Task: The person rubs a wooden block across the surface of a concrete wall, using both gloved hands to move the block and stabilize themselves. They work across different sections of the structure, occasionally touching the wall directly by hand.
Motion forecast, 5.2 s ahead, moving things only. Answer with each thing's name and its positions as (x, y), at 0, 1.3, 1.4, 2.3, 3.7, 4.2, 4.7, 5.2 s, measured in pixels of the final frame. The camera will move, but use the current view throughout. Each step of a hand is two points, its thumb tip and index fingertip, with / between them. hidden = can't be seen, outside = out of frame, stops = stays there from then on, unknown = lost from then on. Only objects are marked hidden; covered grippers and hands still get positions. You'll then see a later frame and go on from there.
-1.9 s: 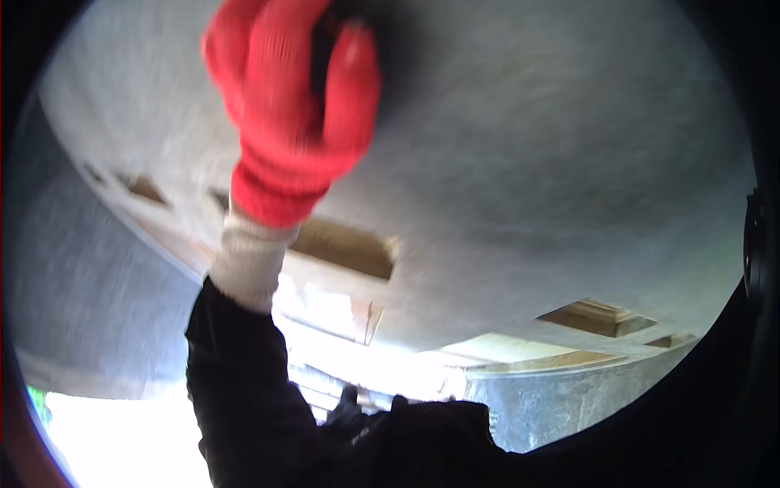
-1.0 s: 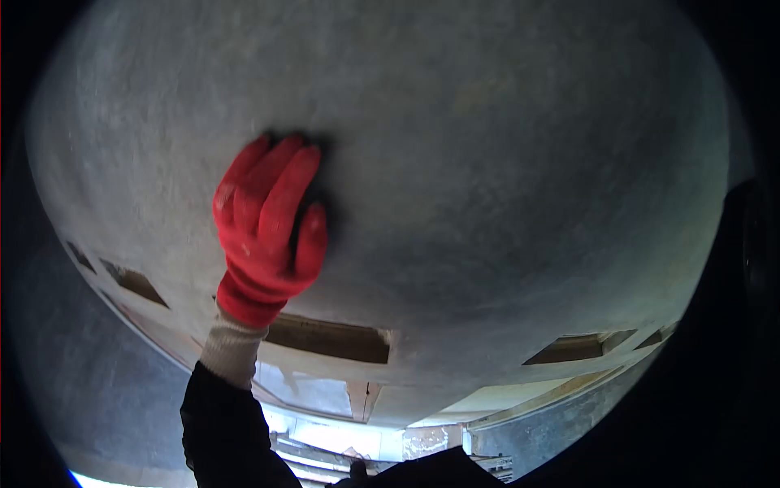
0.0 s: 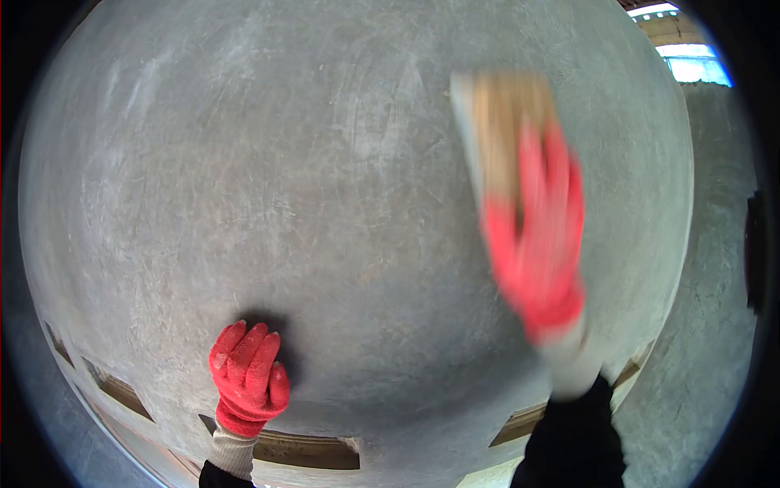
wooden sanding block: (509, 152) (422, 107) hidden hidden (248, 226) (278, 337) outside (225, 368)
left hand: (274, 361)/(274, 335) (195, 351)/(187, 322) (199, 353)/(191, 324) (193, 361)/(188, 334) (176, 358)/(174, 337) (171, 358)/(168, 336) (170, 360)/(165, 340) (140, 346)/(130, 322)
right hand: (492, 204)/(526, 140) (396, 99)/(418, 48) (392, 8)/outside outside (245, 268)/(250, 198) (259, 372)/(277, 339) outside (212, 403)/(216, 376)

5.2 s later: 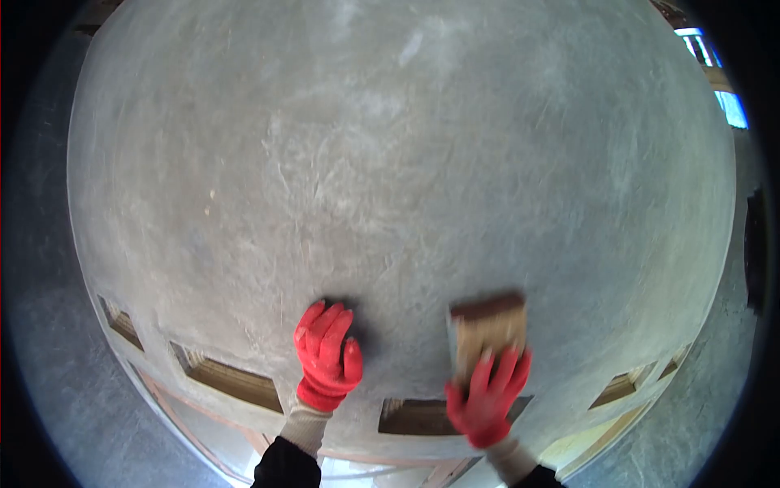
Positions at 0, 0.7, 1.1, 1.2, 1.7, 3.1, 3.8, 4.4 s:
wooden sanding block: (489, 343) (475, 360) (511, 193) (504, 218) (460, 337) (449, 181) (398, 79) hidden
left hand: (351, 334)/(346, 307) (352, 332)/(355, 303) (346, 342)/(357, 310) (348, 343)/(355, 309) (323, 345)/(324, 315) (325, 348)/(331, 319) (319, 351)/(321, 316) (307, 351)/(302, 311)
right hand: (450, 383)/(489, 350) (437, 398)/(473, 369) (501, 149)/(535, 105) (492, 74)/(518, 37) (422, 380)/(456, 347) (413, 239)/(451, 184) (390, 95)/(424, 50) (399, 117)/(430, 72)

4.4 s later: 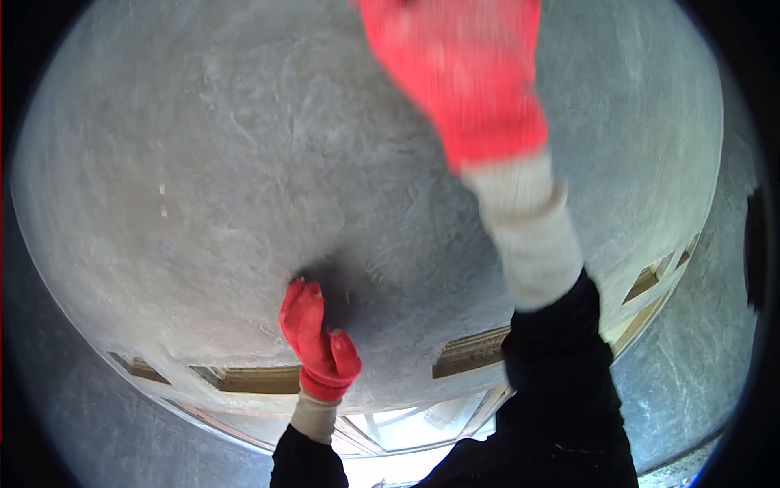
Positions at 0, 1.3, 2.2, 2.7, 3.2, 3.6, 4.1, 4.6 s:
wooden sanding block: hidden (624, 197) (653, 201) (686, 180) (709, 163) hidden hidden hidden
left hand: (340, 334)/(318, 289) (617, 246)/(620, 209) (640, 236)/(657, 204) unknown
right hand: (383, 5)/outside (632, 310)/(645, 273) (611, 433)/(609, 433) unknown

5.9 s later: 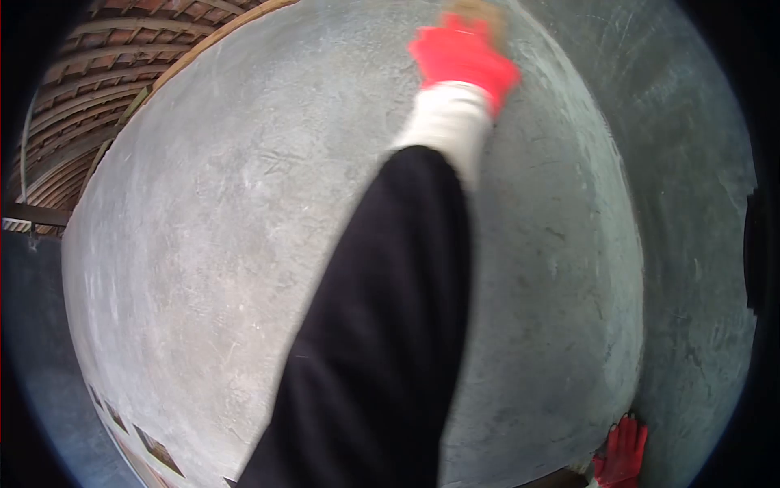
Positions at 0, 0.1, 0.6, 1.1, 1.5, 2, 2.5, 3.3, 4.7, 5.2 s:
wooden sanding block: (473, 27) (334, 24) (536, 49) (183, 123) (142, 169) (228, 114) (227, 127) hidden (105, 220) (111, 208)
left hand: (476, 51)/(456, 28) (373, 43)/(341, 29) (556, 89)/(534, 53) (207, 127)/(182, 113) (163, 169)/(149, 160) (225, 127)/(207, 104) (222, 138)/(205, 111) (166, 163)/(157, 145) (118, 217)/(109, 209) (124, 212)/(119, 202)
right hand: (602, 453)/(617, 425) (611, 447)/(617, 421) (599, 453)/(619, 423) (578, 430)/(597, 395) (330, 302)/(314, 255) (339, 309)/(317, 270) (366, 309)/(337, 274) (271, 413)/(248, 395) (217, 385)/(197, 366) (214, 391)/(197, 370)

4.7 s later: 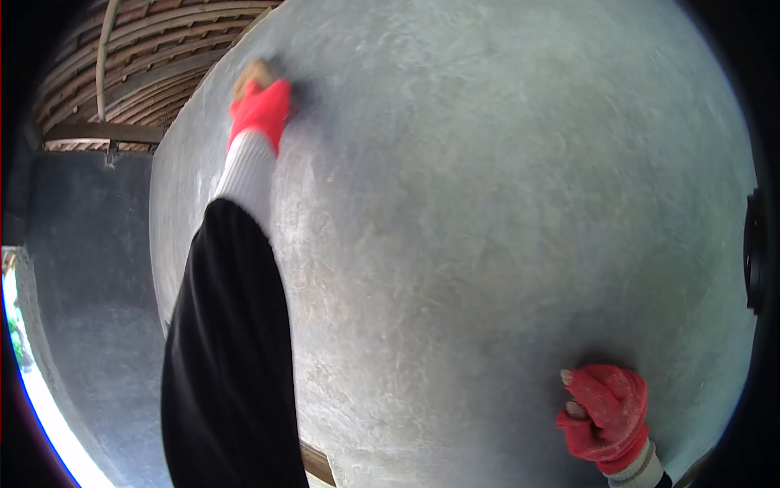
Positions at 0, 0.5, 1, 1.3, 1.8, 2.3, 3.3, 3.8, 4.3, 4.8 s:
wooden sanding block: (256, 83) (279, 61) (340, 19) (249, 84) (337, 42) (736, 273) (693, 432) (690, 446) hidden hidden
left hand: (291, 75)/(265, 72) (310, 67)/(294, 58) (353, 31)/(324, 15) (268, 78)/(248, 73) (348, 54)/(325, 30) (695, 345)/(736, 296) (684, 387)/(704, 351) (679, 387)/(701, 357) (665, 384)/(682, 357) (662, 382)/(677, 356)
right hand: (574, 401)/(566, 375) (562, 411)/(562, 384) (571, 406)/(561, 378) (573, 404)/(567, 373) (562, 393)/(570, 357) (699, 337)/(740, 303) unknown

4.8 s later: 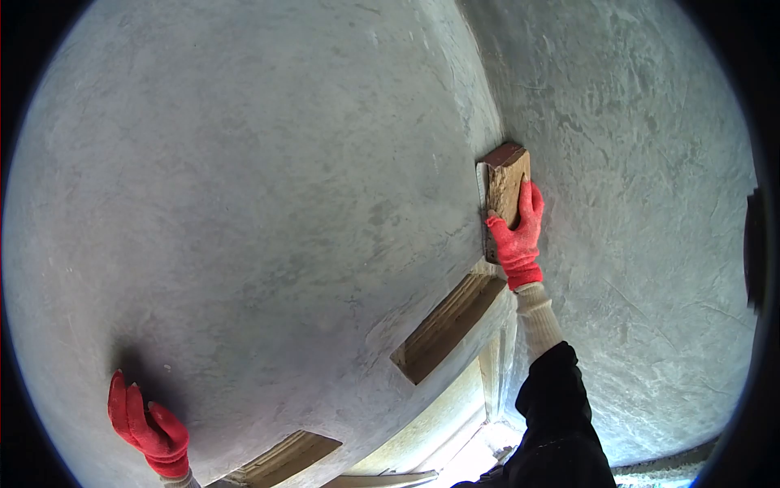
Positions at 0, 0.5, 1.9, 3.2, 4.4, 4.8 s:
wooden sanding block: (506, 200) (456, 188) (382, 116) (342, 300) outside outside
left hand: (145, 402)/(127, 381) (145, 402)/(128, 380) (131, 393)/(107, 372) (149, 394)/(130, 372) (153, 384)/(136, 365) (149, 383)/(132, 365)
right hand: (486, 214)/(523, 174) (447, 236)/(468, 187) (403, 168)/(398, 101) (377, 272)/(337, 233) outside outside

